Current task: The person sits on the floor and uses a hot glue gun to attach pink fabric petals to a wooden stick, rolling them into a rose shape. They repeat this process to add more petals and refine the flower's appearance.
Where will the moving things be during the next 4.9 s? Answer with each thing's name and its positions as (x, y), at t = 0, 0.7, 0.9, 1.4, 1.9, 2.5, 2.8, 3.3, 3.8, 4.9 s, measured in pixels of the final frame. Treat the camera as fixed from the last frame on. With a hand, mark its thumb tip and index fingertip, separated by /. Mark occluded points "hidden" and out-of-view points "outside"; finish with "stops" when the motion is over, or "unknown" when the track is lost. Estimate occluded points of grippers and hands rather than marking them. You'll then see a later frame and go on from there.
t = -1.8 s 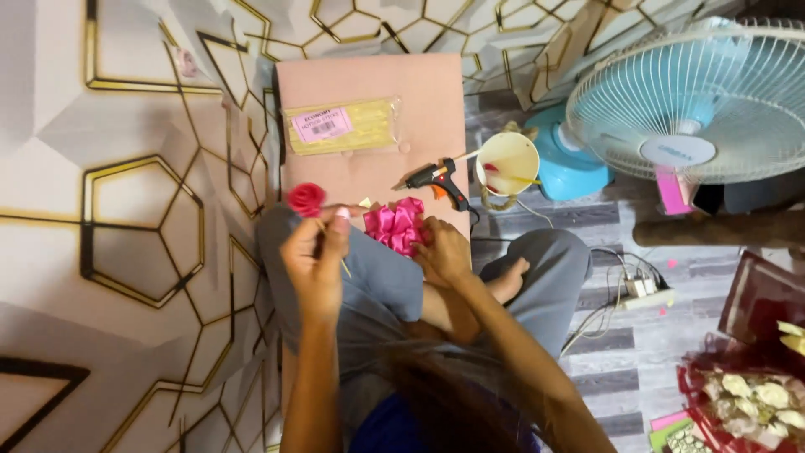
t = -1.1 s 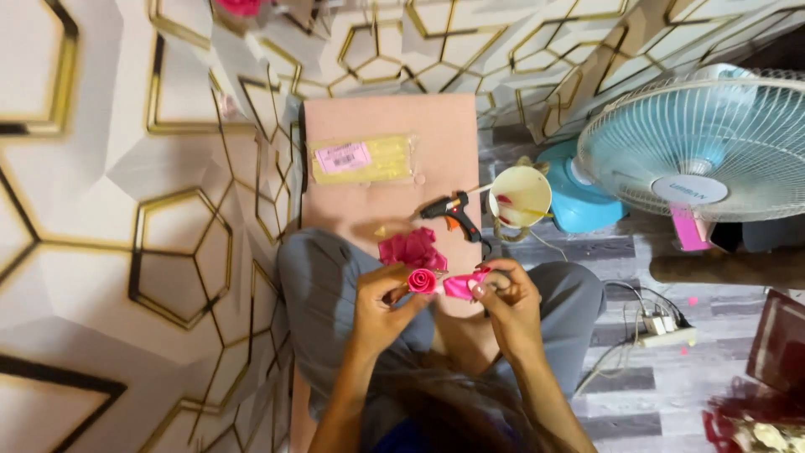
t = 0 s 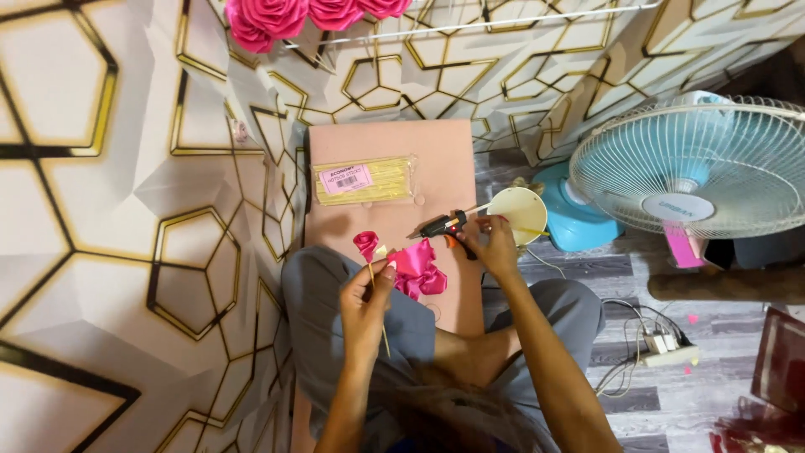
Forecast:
pink fabric rose on a wooden stick: (366, 244) (362, 243) (362, 244) (384, 244) (393, 248) (397, 247) (396, 246) (392, 246) (383, 246) (363, 242)
black and orange hot glue gun: (447, 226) (453, 229) (468, 224) (513, 229) (498, 233) (497, 234) (498, 233) (500, 234) (508, 232) (522, 232)
pink satin petal: (411, 259) (409, 256) (410, 256) (431, 257) (437, 267) (437, 266) (438, 265) (435, 264) (429, 261) (421, 255)
left hand: (391, 268)/(396, 261) (395, 261)/(395, 256) (397, 261)/(397, 258) (419, 263)/(416, 257) (427, 269)/(425, 261) (428, 270)/(424, 265) (427, 269)/(425, 263) (426, 267)/(425, 262) (423, 265)/(417, 258) (404, 265)/(407, 257)
right hand: (461, 234)/(477, 219) (449, 248)/(471, 233) (468, 247)/(484, 231) (505, 249)/(523, 236) (493, 253)/(515, 241) (495, 252)/(518, 239) (497, 252)/(521, 238) (497, 250)/(522, 241) (503, 249)/(527, 242) (515, 251)/(541, 244)

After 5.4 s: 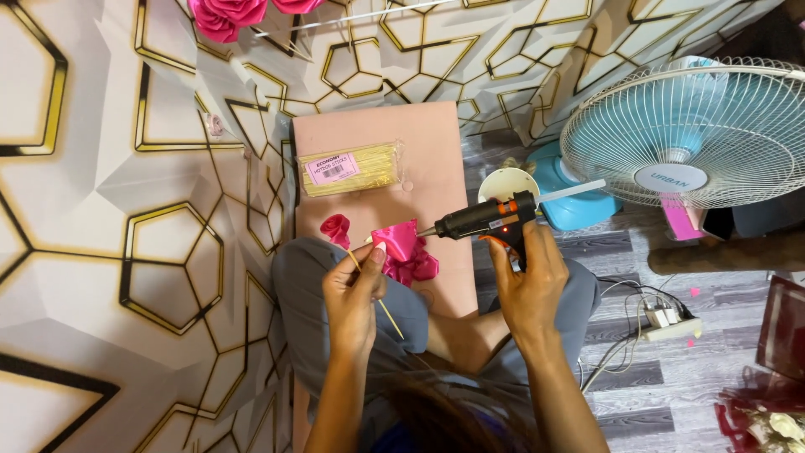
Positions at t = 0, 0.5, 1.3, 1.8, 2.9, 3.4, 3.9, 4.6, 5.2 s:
pink fabric rose on a wooden stick: (336, 230) (334, 224) (362, 223) (362, 223) (342, 228) (316, 232) (341, 231) (386, 243) (377, 248)
black and orange hot glue gun: (494, 218) (510, 210) (472, 215) (471, 217) (488, 206) (440, 219) stops
pink satin petal: (396, 240) (397, 234) (409, 240) (408, 236) (398, 239) (374, 241) (399, 244) (447, 266) (443, 293)
left hand: (379, 252)/(383, 241) (379, 252)/(380, 238) (400, 251)/(397, 236) (397, 253)/(395, 238) (384, 257)/(383, 243) (362, 259)/(363, 244) (384, 263)/(388, 249) (424, 289)/(434, 272) (389, 282)/(408, 276)
right hand: (491, 235)/(515, 227) (503, 232)/(525, 226) (473, 232)/(496, 224) (472, 235)/(495, 224) (469, 224)/(498, 216) (435, 232)/(458, 220) (454, 233)/(470, 218) (467, 279)/(465, 282) (467, 297)/(477, 293)

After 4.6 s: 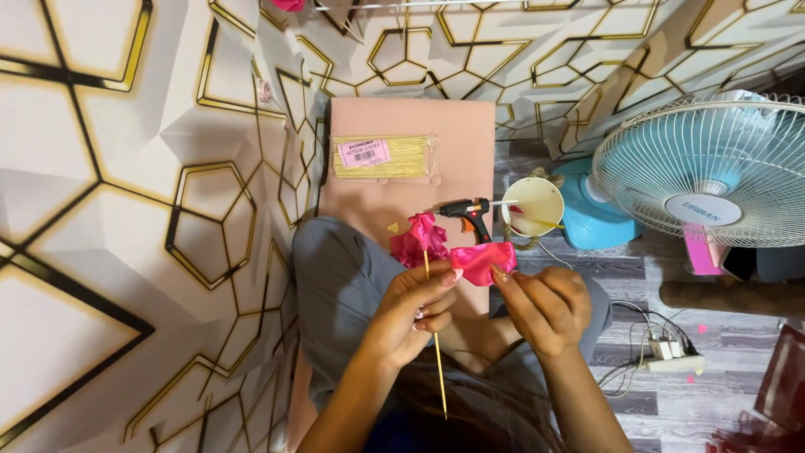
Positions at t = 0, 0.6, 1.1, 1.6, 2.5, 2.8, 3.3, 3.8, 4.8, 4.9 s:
pink fabric rose on a wooden stick: (423, 230) (420, 232) (453, 274) (468, 313) (481, 351) (482, 356) (477, 375) (485, 365) (487, 348) (485, 348)
pink satin petal: (482, 262) (485, 285) (464, 312) (471, 343) (462, 367) (461, 371) (448, 385) (457, 382) (463, 361) (462, 361)
left hand: (455, 281)/(466, 266) (428, 268)/(446, 264) (457, 308)/(468, 293) (487, 337)/(476, 314) (486, 310)/(473, 317) (489, 311)/(474, 321) (479, 316)/(467, 318) (466, 329)/(463, 309) (466, 320)/(444, 300) (464, 307)/(443, 299)
right hand: (502, 276)/(499, 279) (509, 292)/(521, 289) (493, 322)/(496, 317) (502, 351)/(506, 340) (503, 379)/(508, 369) (505, 381)/(508, 372) (532, 403)/(538, 385) (518, 341)/(490, 321) (513, 316)/(488, 318) (512, 316)/(486, 319)

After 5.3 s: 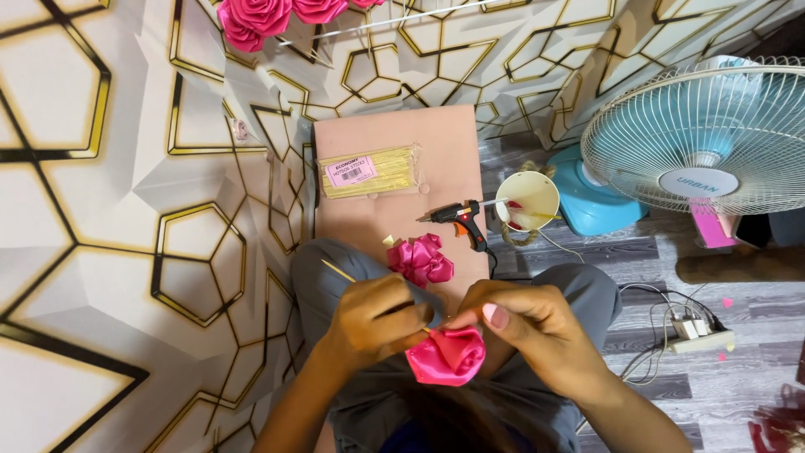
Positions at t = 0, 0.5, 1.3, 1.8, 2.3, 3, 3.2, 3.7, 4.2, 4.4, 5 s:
pink fabric rose on a wooden stick: (455, 354) (456, 360) (473, 379) (485, 357) (486, 349) (491, 341) (490, 342) (478, 361) (468, 365) (468, 363) (463, 355)
pink satin petal: (431, 364) (429, 365) (447, 384) (458, 366) (462, 357) (467, 345) (469, 346) hidden hidden hidden hidden
left hand: (427, 338)/(420, 318) (436, 334)/(439, 328) (460, 349)/(459, 338) (461, 331)/(458, 321) (459, 336)/(458, 317) (457, 326)/(459, 312) (460, 319)/(455, 314) (449, 317)/(452, 319) (434, 316)/(444, 329) (437, 320)/(442, 326) (439, 322)/(430, 330)
right hand: (484, 310)/(448, 327) (482, 348)/(448, 337) (470, 381)/(459, 349) (454, 378)/(465, 321) (440, 365)/(461, 320) (434, 348)/(463, 318) (439, 347)/(460, 318) (448, 359)/(441, 334) (420, 361)/(431, 337) (419, 355)/(430, 336) (413, 358)/(428, 323)

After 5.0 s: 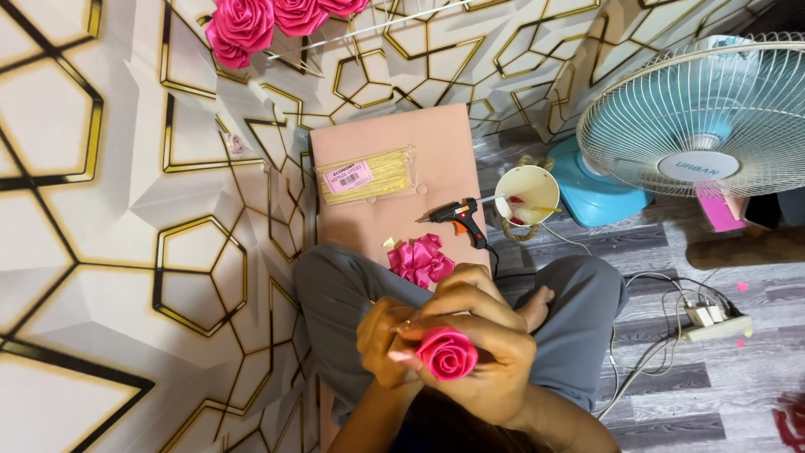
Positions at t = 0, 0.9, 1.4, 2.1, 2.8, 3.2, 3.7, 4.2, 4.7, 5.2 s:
pink fabric rose on a wooden stick: (448, 355) (458, 332) (459, 335) (446, 341) (471, 358) (475, 365) (455, 348) (454, 352) (459, 350) (463, 362)
left hand: (426, 324)/(419, 332) (455, 326)/(434, 312) (432, 322)/(442, 308) (455, 325)/(447, 305) (476, 349)/(461, 335) (480, 348)/(476, 338) (468, 358)/(467, 323) (449, 319)/(453, 299) (458, 349)/(464, 328) (462, 350)/(465, 339)
right hand: (394, 361)/(409, 325) (428, 338)/(427, 319) (428, 353)/(424, 305) (444, 364)/(426, 317) (464, 395)/(436, 338) (466, 382)/(456, 361) (429, 393)/(423, 308) (421, 381)/(416, 329) (427, 395)/(415, 317) (439, 410)/(419, 347)

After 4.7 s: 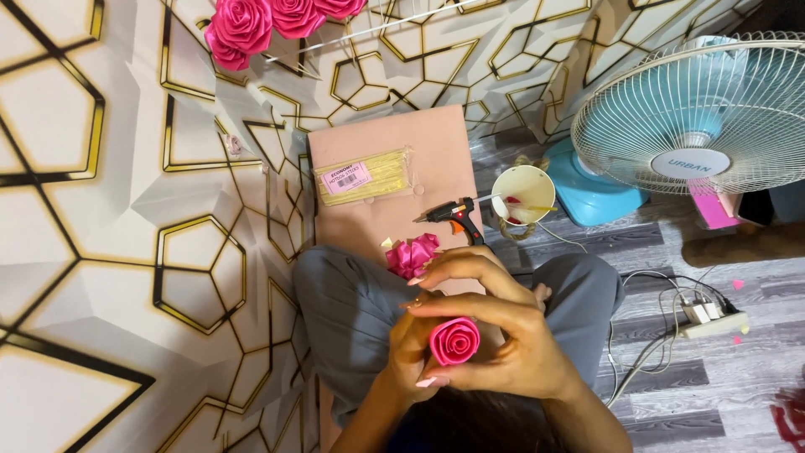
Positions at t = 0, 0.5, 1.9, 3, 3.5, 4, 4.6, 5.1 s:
pink fabric rose on a wooden stick: (455, 341) (460, 352) (331, 244) (403, 280) (421, 298) (425, 292) (432, 291) (438, 292)
pink satin petal: hidden hidden (447, 256) (436, 278) (446, 290) (452, 288) (456, 290) (459, 286)
left hand: (455, 340)/(461, 321) (459, 341)/(462, 332) (350, 265)/(355, 258) (414, 290)/(423, 280) (422, 302)/(429, 300) stops
right hand: (424, 384)/(412, 308) (437, 397)/(416, 337) (460, 264)/(457, 243) (441, 299)/(449, 276) (453, 310)/(458, 291) (419, 418)/(463, 379) (401, 401)/(461, 371) (403, 389)/(460, 373)

